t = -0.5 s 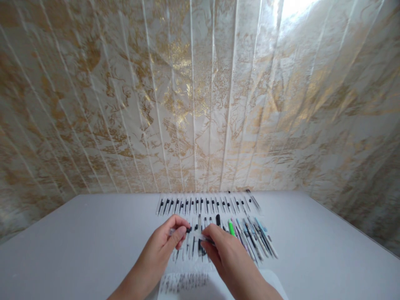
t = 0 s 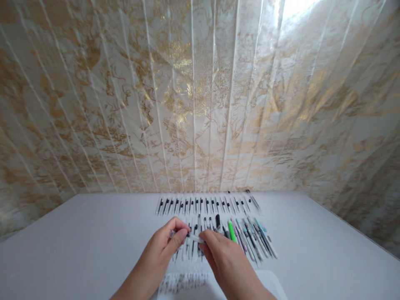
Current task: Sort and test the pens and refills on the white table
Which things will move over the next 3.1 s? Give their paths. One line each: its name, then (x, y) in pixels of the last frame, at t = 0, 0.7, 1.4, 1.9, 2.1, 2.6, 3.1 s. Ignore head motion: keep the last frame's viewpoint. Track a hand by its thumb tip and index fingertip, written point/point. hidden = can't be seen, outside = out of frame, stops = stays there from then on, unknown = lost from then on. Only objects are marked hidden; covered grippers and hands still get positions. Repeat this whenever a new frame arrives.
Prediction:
clear gel pen: (197, 239) (196, 245) (194, 244) (194, 248) (197, 241) stops
left hand: (189, 227)/(189, 238) (192, 228)/(186, 240) (193, 226)/(186, 239) (193, 231)/(188, 239) (193, 233)/(195, 229) (190, 230)/(192, 229) (190, 231)/(189, 237)
right hand: (204, 244)/(201, 252) (196, 252)/(201, 254) (194, 245)/(199, 258) (196, 244)/(201, 260) (197, 242)/(202, 260) (197, 242)/(200, 259) (196, 245)/(201, 262)

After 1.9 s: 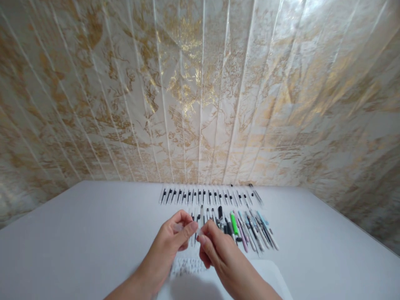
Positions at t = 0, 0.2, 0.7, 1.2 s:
left hand: (198, 220)/(193, 227) (198, 221)/(200, 218) (196, 218)/(197, 218) (195, 219)/(193, 226)

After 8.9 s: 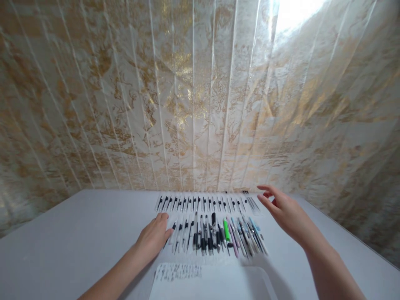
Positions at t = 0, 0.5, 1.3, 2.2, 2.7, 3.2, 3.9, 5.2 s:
clear gel pen: hidden hidden (167, 225) (205, 241) (201, 244) (192, 259) (203, 247) (206, 240)
black ink refill: hidden hidden (174, 218) (233, 214) (218, 223) hidden hidden hidden
black pen end plug: (174, 227) (174, 227) hidden (213, 251) (212, 252) (204, 239) (209, 235) hidden
left hand: (167, 230)/(168, 223) (155, 231)/(158, 233) (176, 223)/(173, 226) (215, 247)/(210, 256) (216, 250)/(209, 258) (205, 235)/(207, 247) (210, 242)/(214, 263) (206, 241)/(205, 255)
right hand: (259, 194)/(256, 189) (258, 197)/(255, 193) (249, 202)/(244, 199) (250, 190)/(248, 202) (231, 201)/(231, 214) (207, 239)/(204, 232) (212, 237)/(209, 242) (202, 231)/(212, 249)

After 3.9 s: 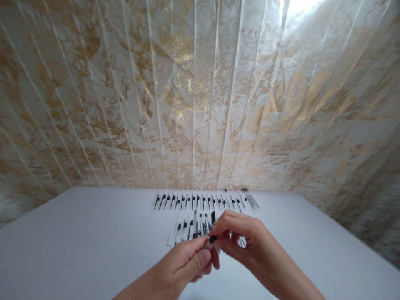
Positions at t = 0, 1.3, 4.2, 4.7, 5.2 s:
clear gel pen: (204, 248) (204, 240) (220, 261) (220, 264) (230, 253)
left hand: (215, 248)/(218, 270) (208, 245)/(207, 260) unknown
right hand: (215, 241)/(212, 248) (204, 235)/(215, 253) (203, 265)/(209, 277) (203, 266)/(208, 279) (214, 249)/(218, 261)

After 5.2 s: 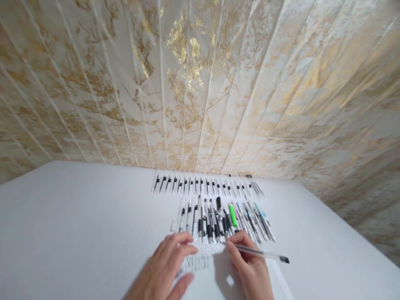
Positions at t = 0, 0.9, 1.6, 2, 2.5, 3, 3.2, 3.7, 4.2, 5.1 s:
clear gel pen: (258, 253) outside outside (305, 276) (270, 190) stops
clear gel pen: (178, 217) (178, 217) (178, 217) (178, 217) (178, 217) (178, 217) (178, 217) hidden hidden (160, 219)
black ink refill: (181, 221) (181, 221) (181, 221) (181, 221) (181, 221) (181, 221) (181, 221) (181, 221) (181, 221) (176, 207)
clear pen cap: (173, 224) (171, 225) (207, 280) hidden hidden hidden hidden hidden hidden hidden
left hand: (185, 253)/(192, 240) (178, 232)/(175, 227) (212, 286)/(210, 262) unknown
right hand: (227, 240)/(229, 251) (242, 254)/(230, 252) (233, 282)/(222, 280) (253, 235)/(248, 246) (263, 189)/(265, 187) (260, 190)/(262, 186) (268, 188)/(266, 184) (290, 189)/(284, 177) (286, 194)/(279, 179) (260, 212)/(249, 203)

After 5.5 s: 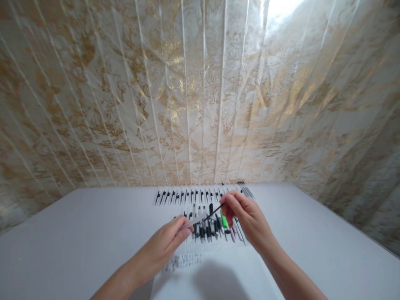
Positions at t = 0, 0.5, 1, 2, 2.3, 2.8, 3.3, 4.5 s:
clear gel pen: (191, 224) (197, 223) (213, 222) (200, 222) (199, 223) (196, 224) stops
black pen end plug: (178, 218) (178, 218) (180, 218) (186, 219) (185, 220) (185, 223) hidden hidden
left hand: (192, 228)/(190, 239) (192, 229)/(194, 244) (182, 217)/(187, 216) (189, 217)/(185, 214) (189, 219)/(184, 217) (190, 214)/(184, 218) (189, 212)/(185, 221) (188, 213)/(192, 212)
right hand: (225, 197)/(221, 207) (229, 195)/(223, 204) (214, 205)/(213, 215) (209, 227)/(206, 228) (208, 226)/(206, 229) (206, 228)/(202, 233) (201, 227)/(203, 240) (196, 226)/(201, 242)

